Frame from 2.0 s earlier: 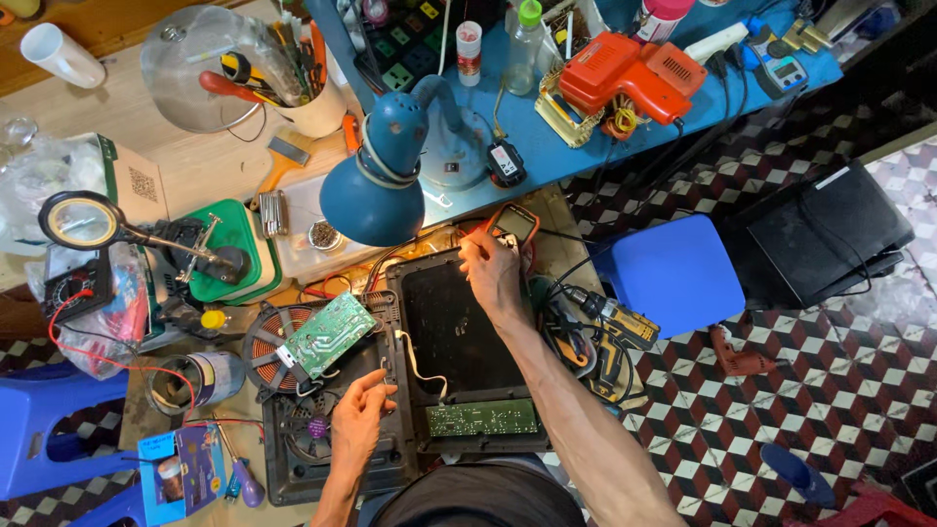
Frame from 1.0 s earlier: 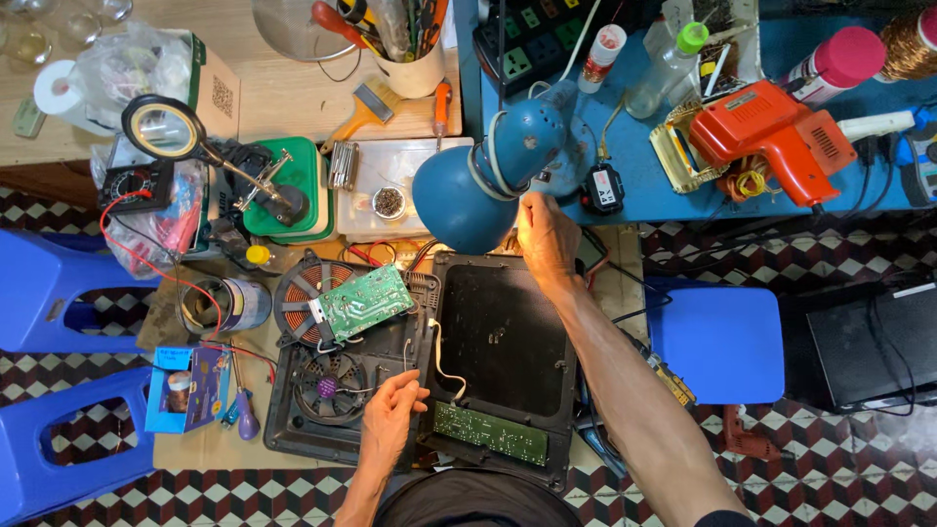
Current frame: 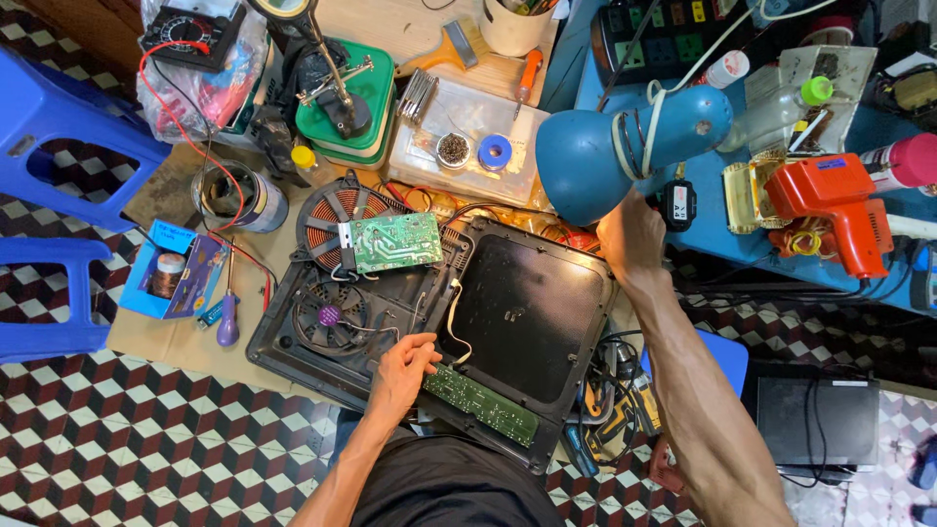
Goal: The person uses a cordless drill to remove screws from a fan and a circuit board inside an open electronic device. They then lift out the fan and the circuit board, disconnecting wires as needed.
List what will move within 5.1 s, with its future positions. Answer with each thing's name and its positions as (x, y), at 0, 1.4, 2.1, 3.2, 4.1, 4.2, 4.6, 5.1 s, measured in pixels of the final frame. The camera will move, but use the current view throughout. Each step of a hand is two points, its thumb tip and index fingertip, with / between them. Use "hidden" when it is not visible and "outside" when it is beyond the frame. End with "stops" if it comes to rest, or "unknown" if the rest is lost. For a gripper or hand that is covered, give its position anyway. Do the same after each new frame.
left hand: (428, 346)/(433, 338) (583, 218)/(596, 222) (625, 182)/(616, 134) (498, 287)/(506, 294) (452, 282)/(472, 264) (459, 291)/(482, 270) (424, 300)/(436, 267) (398, 282)/(419, 298)
right hand: (608, 201)/(617, 189) (600, 243)/(602, 267) (625, 180)/(631, 184) (692, 265)/(676, 254) (546, 354)/(582, 336) (538, 361)/(575, 346) (494, 382)/(530, 366) (436, 354)/(430, 356)

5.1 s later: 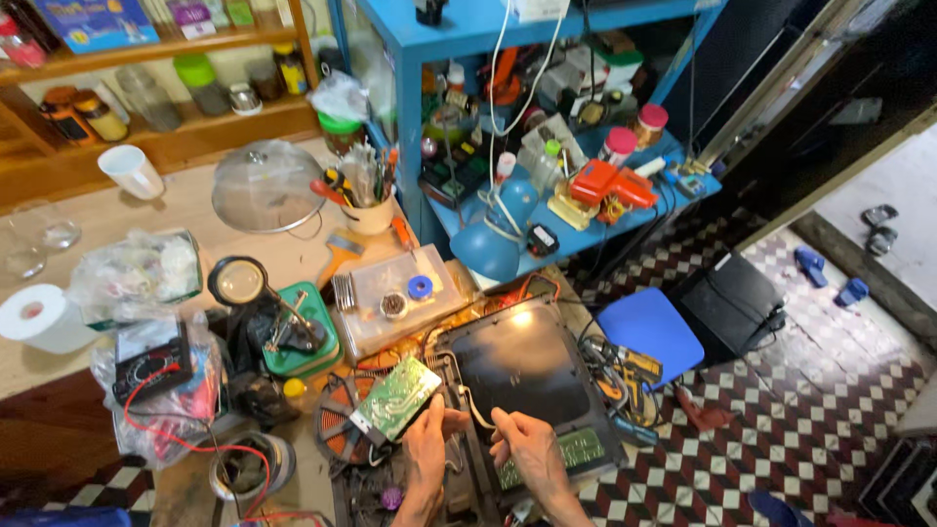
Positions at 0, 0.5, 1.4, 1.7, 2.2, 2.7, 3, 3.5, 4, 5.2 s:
left hand: (440, 396)/(457, 401) (419, 413)/(396, 396) (521, 381)/(499, 370) (561, 355)/(552, 350) (558, 359)/(561, 359) (554, 365)/(558, 366) (541, 377)/(554, 383) (509, 420)/(503, 416) (409, 471)/(396, 461) (408, 405)/(371, 369)
right hand: (499, 420)/(495, 429) (557, 419)/(575, 392) (622, 348)/(620, 338) (623, 347)/(616, 342) (620, 349)/(611, 347) (614, 354)/(608, 349) (607, 361)/(604, 352) (592, 361)/(592, 345) (559, 378)/(565, 350) (490, 435)/(498, 411)

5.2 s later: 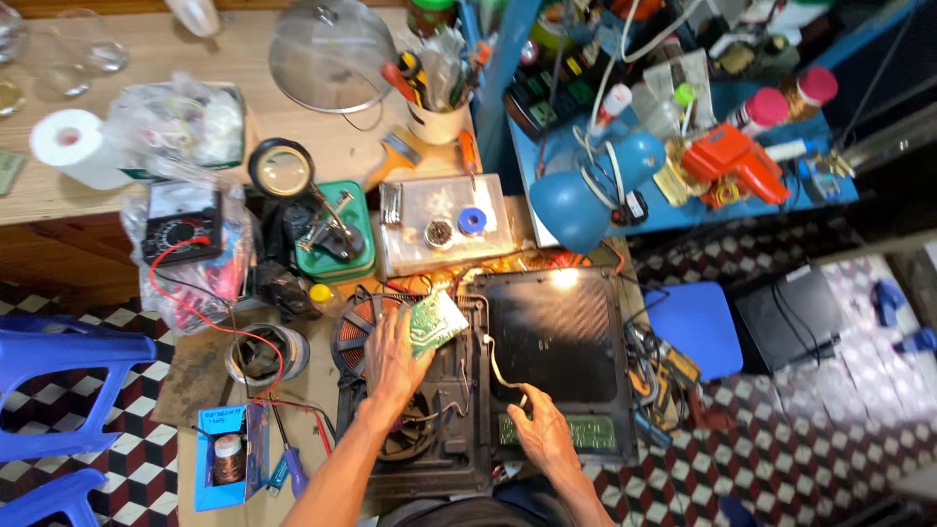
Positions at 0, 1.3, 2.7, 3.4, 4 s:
black cooktop top cover with green control board: (556, 363) (581, 340) (565, 352) (558, 354) (560, 363)
left hand: (434, 350)/(405, 303) (504, 342)/(483, 313) (483, 378)/(472, 367) (424, 373)/(421, 358) (408, 372)/(406, 359)
right hand: (512, 405)/(525, 381) (595, 400)/(610, 383) (633, 380)/(635, 370) (615, 382)/(635, 365) (577, 385)/(597, 365)

